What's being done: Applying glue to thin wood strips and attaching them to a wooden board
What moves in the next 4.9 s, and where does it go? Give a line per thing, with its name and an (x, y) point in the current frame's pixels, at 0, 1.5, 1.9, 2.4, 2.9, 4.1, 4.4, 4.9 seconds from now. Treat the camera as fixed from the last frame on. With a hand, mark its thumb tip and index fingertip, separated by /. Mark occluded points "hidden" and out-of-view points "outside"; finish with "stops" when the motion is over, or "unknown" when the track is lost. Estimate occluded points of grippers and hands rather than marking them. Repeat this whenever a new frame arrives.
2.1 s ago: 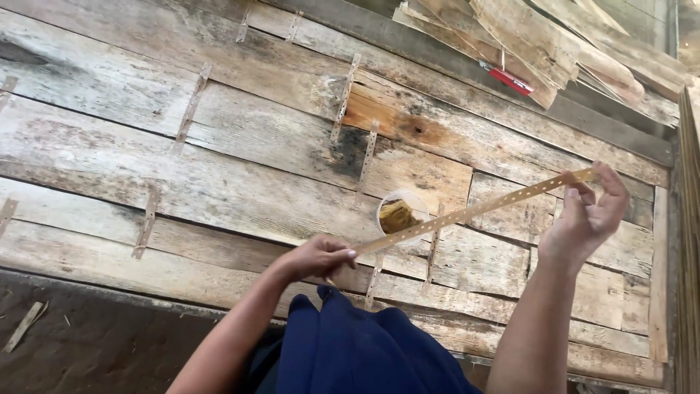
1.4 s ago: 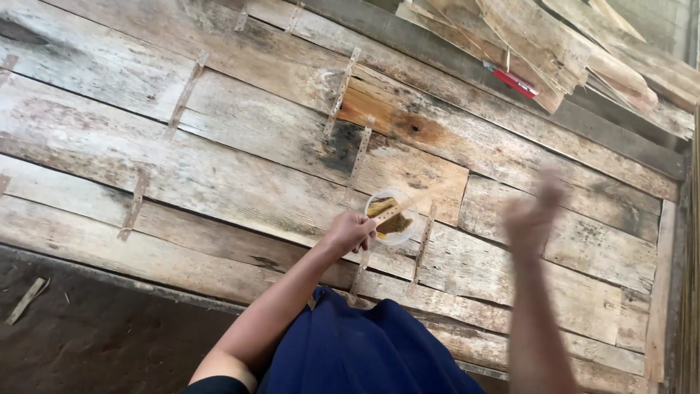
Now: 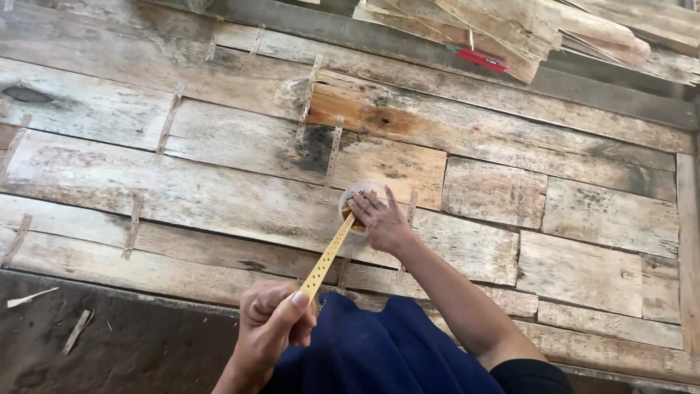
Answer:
perforated tan tape strip: (327, 259) (373, 213) (433, 230) (504, 239) (531, 201) (423, 228) (423, 232) (421, 238)
left hand: (305, 295)/(310, 327) (369, 258)/(369, 260) (388, 320)/(383, 310) (527, 178)/(523, 177) (572, 102)/(571, 97) (423, 180)/(412, 151) (426, 188)/(430, 176) (428, 200)/(427, 181)
right hand: (369, 230)/(351, 202) (373, 179)/(362, 176) (428, 211)/(434, 177) (489, 243)/(526, 213) (505, 277)/(500, 270) (420, 265)/(421, 267) stops

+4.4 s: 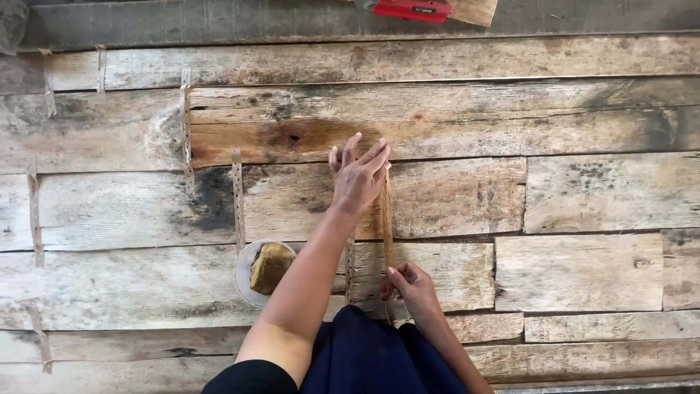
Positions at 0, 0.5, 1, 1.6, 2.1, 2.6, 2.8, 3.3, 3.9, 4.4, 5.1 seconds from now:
perforated tan tape strip: (387, 230) (387, 236) (389, 239) (390, 253) (391, 270) (390, 281) (381, 312) (407, 284) (417, 278) (439, 240) (387, 262)
left hand: (387, 165)/(390, 148) (392, 181)/(389, 151) (393, 196)/(392, 183) (396, 223)/(399, 194) (400, 240)/(399, 193) (396, 251)/(398, 193) (398, 251)/(400, 190) (442, 203)/(444, 168) (429, 125)/(418, 90) (439, 266)/(427, 203) (307, 293)/(321, 304)
right hand: (389, 271)/(389, 278) (388, 270)/(390, 276) (390, 268)/(391, 274) (389, 266)/(390, 274) (390, 257)/(390, 268) (388, 259)/(387, 268) (355, 272)/(357, 280) (433, 275)/(419, 265) (423, 284)/(421, 278) (464, 252)/(466, 225) (493, 247)/(520, 243)

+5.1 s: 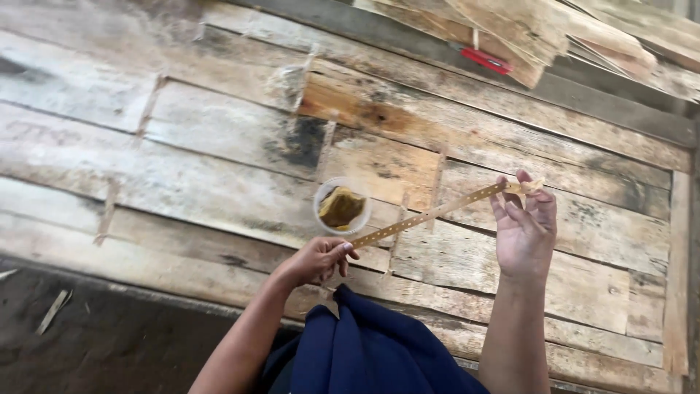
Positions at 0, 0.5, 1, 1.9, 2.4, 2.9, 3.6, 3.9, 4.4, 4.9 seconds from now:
perforated tan tape strip: (427, 216) (393, 192) (357, 193) (236, 231) (430, 261) (471, 298) (566, 247) (535, 203) (503, 185) (501, 189)
left hand: (345, 245)/(353, 259) (323, 241)/(328, 257) (318, 236)/(320, 255) (241, 270)/(266, 250) (428, 249)/(445, 241) (468, 236)/(470, 229) (619, 204)/(626, 200) (525, 137)/(508, 108) (488, 125)/(505, 95) (494, 129)/(505, 116)
right hand: (510, 204)/(531, 194) (479, 188)/(472, 148) (349, 252)/(329, 220) (318, 224)/(316, 196) (445, 298)/(451, 262) (477, 339)/(474, 337) (581, 215)/(574, 212) (551, 151)/(542, 155) (511, 125)/(506, 132) (506, 130)/(500, 138)

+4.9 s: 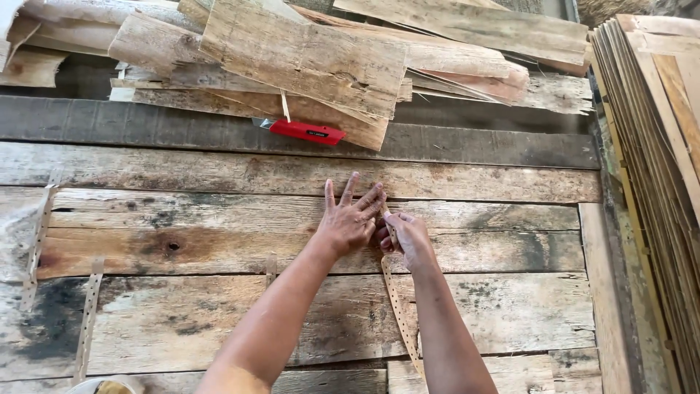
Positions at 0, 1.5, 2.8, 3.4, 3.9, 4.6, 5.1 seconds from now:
perforated tan tape strip: (394, 293) (426, 288) outside outside outside outside hidden
left hand: (368, 221)/(382, 198) (428, 180)/(425, 146) (330, 371)/(305, 319) outside outside outside unknown
right hand: (389, 213)/(385, 222) (508, 301)/(498, 297) outside outside outside/(243, 382) outside outside

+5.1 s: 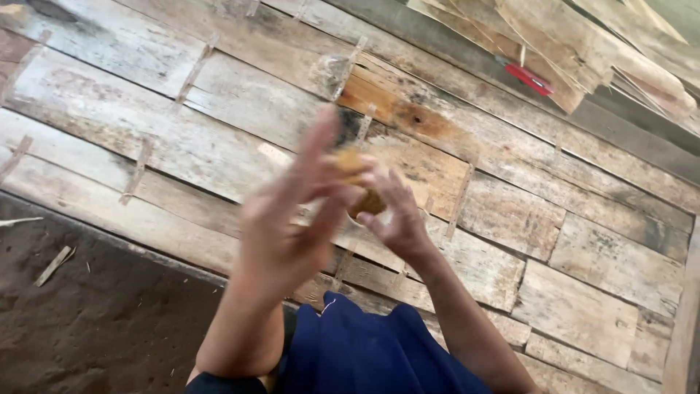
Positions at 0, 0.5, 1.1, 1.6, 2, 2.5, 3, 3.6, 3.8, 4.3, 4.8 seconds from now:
perforated tan tape strip: (345, 164) (584, 245) (583, 275) (559, 260) (539, 252) (541, 252) (545, 259) (548, 267) (547, 267) (543, 275) (541, 291)
left hand: (354, 182)/(321, 118) (629, 200)/(653, 155) (581, 239)/(577, 214) (564, 218)/(571, 202) (541, 209)/(551, 199) (539, 203)/(544, 191) (553, 226)/(554, 214) (544, 238)/(560, 220) (550, 242)/(552, 232) (545, 259)/(549, 243) (545, 274)/(549, 241)
right hand: (360, 218)/(366, 179) (548, 286)/(532, 278) (590, 303)/(577, 307) (560, 289)/(550, 292) (540, 278)/(535, 284) (541, 276)/(537, 283) (542, 279)/(539, 287) (547, 286)/(542, 294) (547, 282)/(544, 292) stops

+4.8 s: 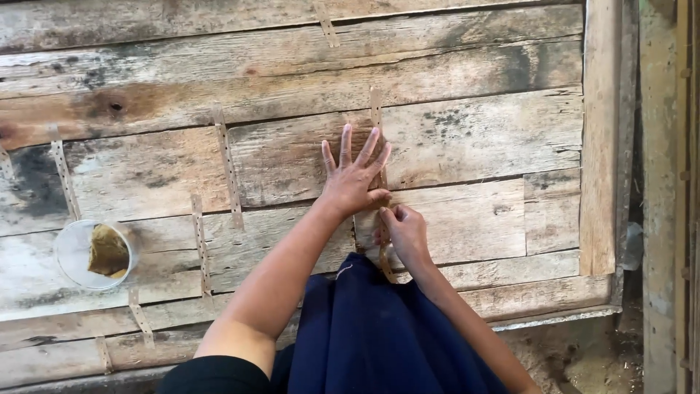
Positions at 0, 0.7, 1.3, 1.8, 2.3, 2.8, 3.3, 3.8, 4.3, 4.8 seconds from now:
perforated tan tape strip: (383, 224) (373, 232) (378, 191) (376, 191) (393, 217) (362, 263) (346, 239) (342, 236) (345, 235) (354, 241)
left hand: (389, 196)/(389, 147) (390, 205)/(388, 143) (389, 204)/(377, 139) (386, 211)/(375, 140) (399, 221)/(398, 202) (356, 233)/(355, 230) (340, 202)/(338, 198) (342, 195)/(338, 191) (345, 193)/(340, 186) (354, 215)/(356, 199)
right hand: (382, 211)/(381, 225) (361, 218)/(359, 227) (367, 101)/(412, 79) (366, 131)/(409, 93) (376, 235)/(386, 219) (363, 277)/(362, 266) (352, 268)/(350, 275) (343, 261)/(344, 276) (347, 258)/(347, 273) (357, 259)/(352, 267)

